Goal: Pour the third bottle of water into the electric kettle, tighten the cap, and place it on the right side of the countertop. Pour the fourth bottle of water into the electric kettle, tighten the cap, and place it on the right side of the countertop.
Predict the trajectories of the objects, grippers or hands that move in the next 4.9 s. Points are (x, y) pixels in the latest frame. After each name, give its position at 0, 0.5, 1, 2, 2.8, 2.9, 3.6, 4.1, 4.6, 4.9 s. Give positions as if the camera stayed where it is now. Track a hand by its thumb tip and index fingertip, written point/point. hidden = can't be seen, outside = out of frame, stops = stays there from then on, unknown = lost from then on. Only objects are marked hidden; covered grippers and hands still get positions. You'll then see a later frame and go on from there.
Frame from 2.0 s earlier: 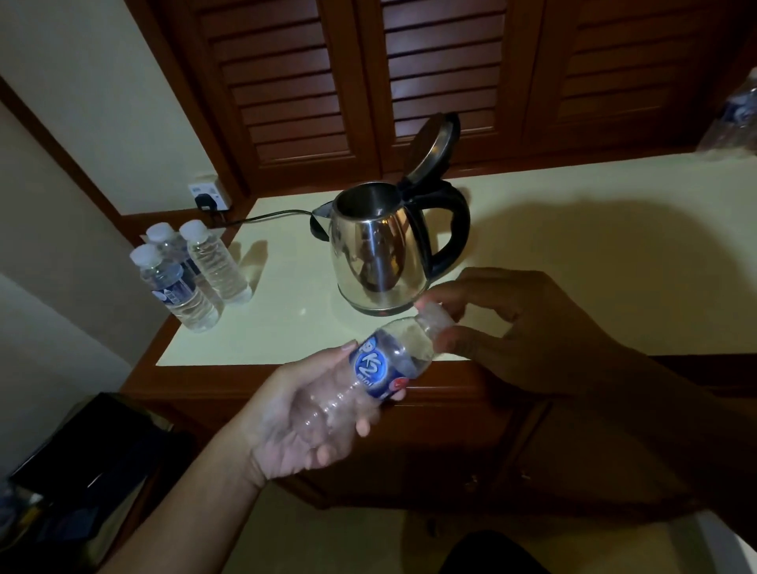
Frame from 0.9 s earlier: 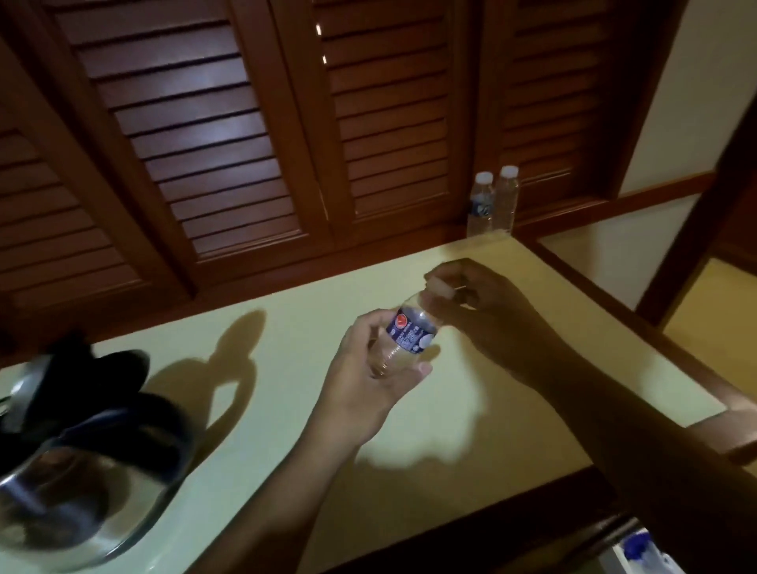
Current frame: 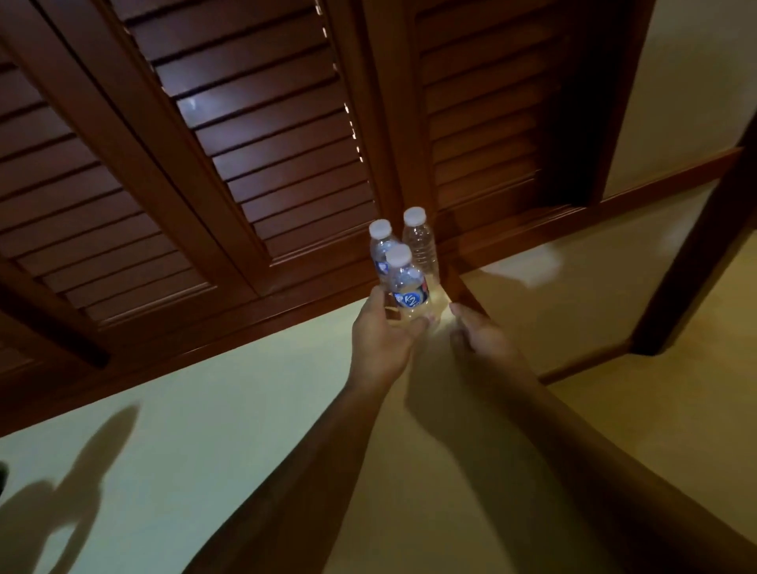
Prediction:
clear water bottle with blue label: (408, 290) (430, 269) (413, 276) hidden hidden hidden hidden hidden hidden hidden
white bottle cap: (399, 254) (424, 235) (409, 243) hidden hidden hidden hidden hidden hidden hidden
left hand: (432, 313)/(407, 291) (449, 294)/(421, 281) (305, 410)/(315, 386) outside outside outside outside outside outside outside
right hand: (452, 327)/(446, 313) (456, 338)/(457, 306) (332, 425)/(327, 383) outside outside outside unknown

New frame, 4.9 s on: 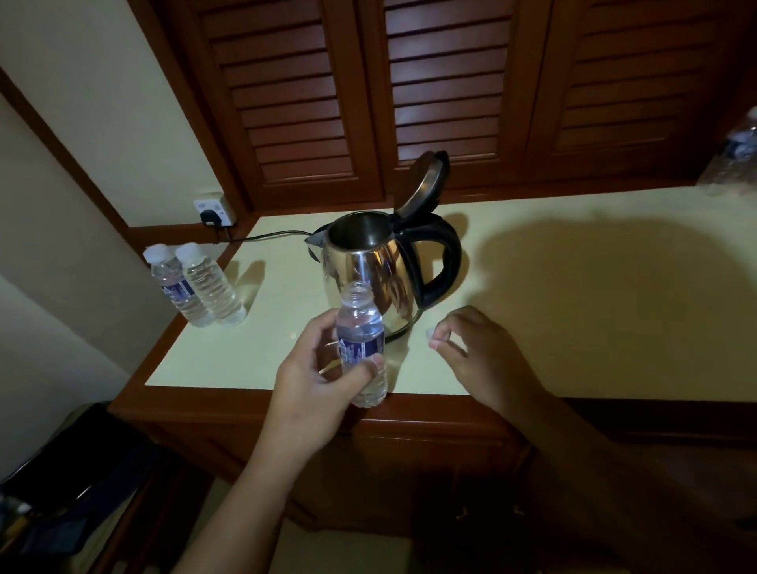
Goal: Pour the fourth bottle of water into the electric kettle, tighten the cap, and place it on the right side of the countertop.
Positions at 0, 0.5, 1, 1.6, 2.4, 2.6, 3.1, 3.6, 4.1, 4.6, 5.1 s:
clear water bottle with blue label: (361, 348) (330, 331) (292, 264) (288, 217) (289, 190) (290, 189) (287, 188) (299, 286) (359, 391) (352, 444) (422, 422)
white bottle cap: (434, 336) (434, 337) (434, 337) (434, 337) (434, 337) (434, 337) (434, 337) (431, 335) (413, 367) (423, 384) hidden
left hand: (378, 363)/(358, 313) (346, 345)/(325, 297) (311, 275)/(298, 226) (291, 232)/(311, 173) (281, 239)/(323, 180) (281, 236)/(323, 179) (280, 237)/(324, 178) (317, 294)/(301, 265) (371, 414)/(362, 364) (359, 421)/(381, 423) (431, 385)/(451, 424)
right hand: (434, 346)/(442, 347) (421, 353)/(450, 314) (416, 352)/(452, 301) (414, 351)/(449, 301) (415, 349)/(447, 302) (416, 350)/(447, 302) (415, 348)/(444, 301) (429, 349)/(436, 326) (417, 379)/(408, 354) (427, 393)/(411, 352) (461, 326)/(500, 379)

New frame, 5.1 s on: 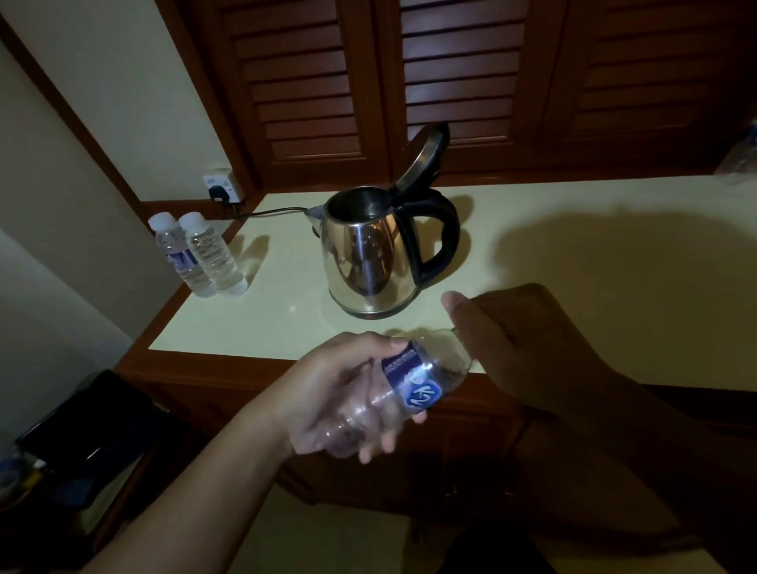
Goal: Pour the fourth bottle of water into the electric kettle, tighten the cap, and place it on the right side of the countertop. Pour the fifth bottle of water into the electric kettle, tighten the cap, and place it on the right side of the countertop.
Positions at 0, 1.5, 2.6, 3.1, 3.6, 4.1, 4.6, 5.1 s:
clear water bottle with blue label: (402, 385) outside outside outside hidden hidden hidden hidden
clear water bottle without label: (214, 256) (214, 256) (214, 256) (214, 256) (214, 256) (214, 256) (211, 251) (248, 286)
white bottle cap: (192, 221) (192, 221) (192, 221) (192, 221) (192, 221) (192, 221) (193, 222) (239, 245)
left hand: (414, 350)/(434, 392) outside (756, 198)/(742, 176) (578, 254)/(567, 226) (382, 338)/(373, 307) (227, 295)/(205, 283) (234, 254)/(192, 259) (270, 296)/(230, 269)
right hand: (446, 294)/(483, 349) outside outside (637, 239)/(615, 215) (430, 329)/(404, 303) (278, 349)/(284, 307) (275, 348)/(282, 307) (252, 253)/(257, 221)

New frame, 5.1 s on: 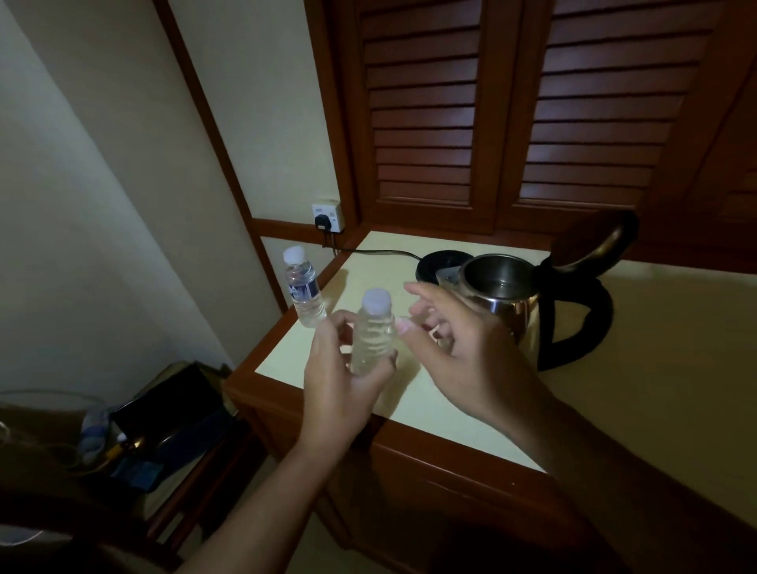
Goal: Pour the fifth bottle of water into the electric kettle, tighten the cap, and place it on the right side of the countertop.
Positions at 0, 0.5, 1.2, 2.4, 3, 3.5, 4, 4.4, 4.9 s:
clear water bottle without label: (373, 340) (440, 365) (505, 396) (434, 294) (442, 247) (460, 238) (458, 231) (455, 232) (441, 289)
white bottle cap: (377, 302) (457, 306) (565, 330) (558, 414) (558, 414) (558, 414) (558, 414) (558, 414) (569, 412)
left hand: (393, 355)/(361, 321) (447, 392)/(439, 323) (500, 428)/(507, 354) (448, 305)/(437, 242) (425, 263)/(468, 221) (426, 256)/(492, 224) (422, 262)/(486, 226) (414, 266)/(478, 223) (442, 290)/(445, 255)
right hand: (405, 322)/(407, 285) (438, 309)/(435, 302) (559, 346)/(535, 309) (539, 429)/(590, 377) (539, 426)/(589, 376) (541, 426)/(590, 374) (543, 429)/(583, 376) (547, 428)/(563, 390) (568, 422)/(562, 406)

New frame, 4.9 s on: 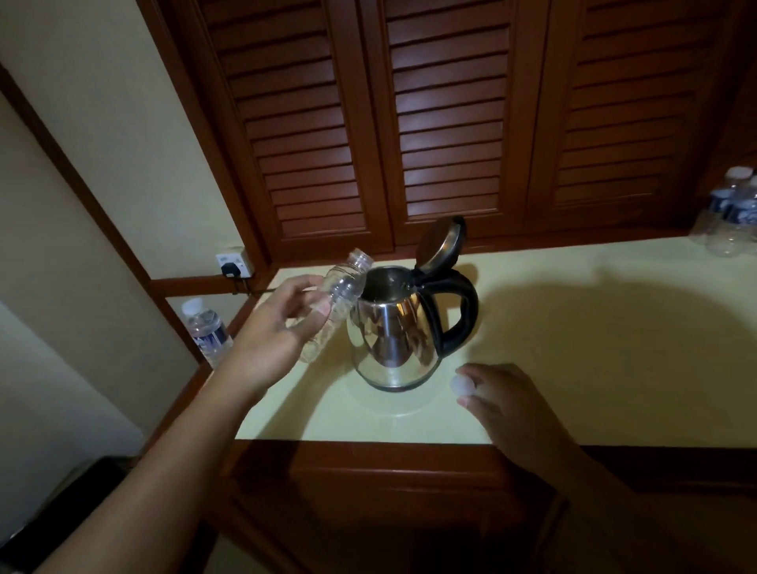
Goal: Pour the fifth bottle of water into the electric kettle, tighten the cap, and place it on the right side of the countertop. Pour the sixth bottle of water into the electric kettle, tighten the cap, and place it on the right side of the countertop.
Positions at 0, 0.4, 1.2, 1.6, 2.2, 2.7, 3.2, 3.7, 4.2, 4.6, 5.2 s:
clear water bottle without label: (331, 305) (386, 425) (443, 463) (550, 398) outside outside outside outside outside hidden hidden
white bottle cap: (462, 385) (441, 399) (508, 421) (660, 316) outside outside outside outside outside hidden hidden
left hand: (330, 306)/(328, 276) (385, 438)/(384, 399) (437, 435)/(496, 500) (533, 381)/(578, 452) (746, 303)/(726, 272) outside outside outside (648, 320)/(645, 297) (496, 416)/(474, 385) (227, 390)/(206, 376)
right hand: (463, 393)/(457, 381) (440, 421)/(443, 394) (513, 427)/(486, 382) (584, 306)/(604, 353) outside/(755, 249) outside outside outside (697, 317)/(670, 295) (541, 405)/(506, 376) (298, 442)/(300, 392)

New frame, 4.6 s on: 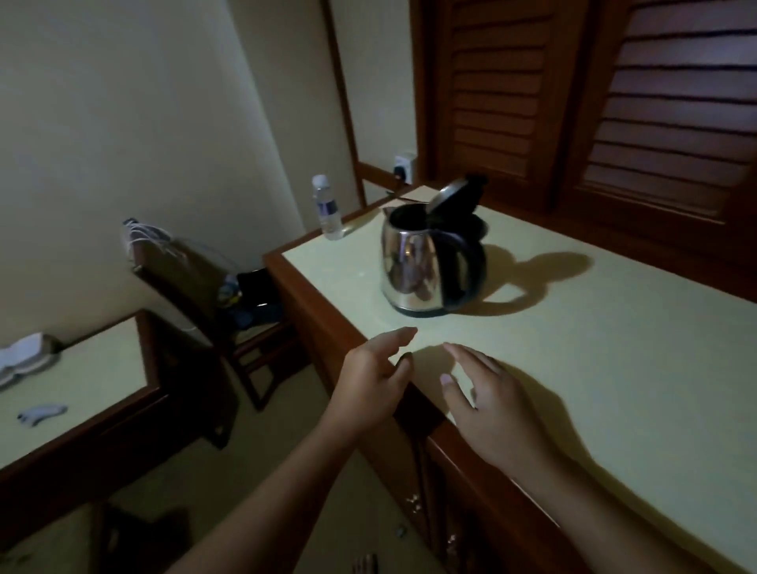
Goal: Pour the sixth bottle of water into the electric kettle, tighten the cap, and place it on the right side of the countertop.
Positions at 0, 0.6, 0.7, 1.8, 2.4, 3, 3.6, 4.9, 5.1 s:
clear water bottle with blue label: (328, 208) (328, 208) (328, 208) (331, 263) (363, 301) (367, 285) (368, 228) (412, 175) (414, 174)
white bottle cap: (321, 181) (321, 181) (321, 181) (356, 235) (369, 260) (377, 250) (420, 332) stops
left hand: (408, 357)/(416, 328) (304, 240)/(303, 227) (315, 226)/(303, 210) (322, 275)/(336, 243) (350, 304)/(381, 278) (350, 289)/(368, 255) (352, 234)/(365, 195) (373, 190)/(412, 168) (375, 191)/(413, 167)
right hand: (445, 376)/(446, 340) (311, 290)/(340, 268) (308, 293)/(339, 269) (302, 219)/(327, 224) (380, 266)/(343, 244) (368, 263)/(370, 240) (405, 333)/(437, 335) (401, 323)/(463, 309) (401, 326)/(454, 307)

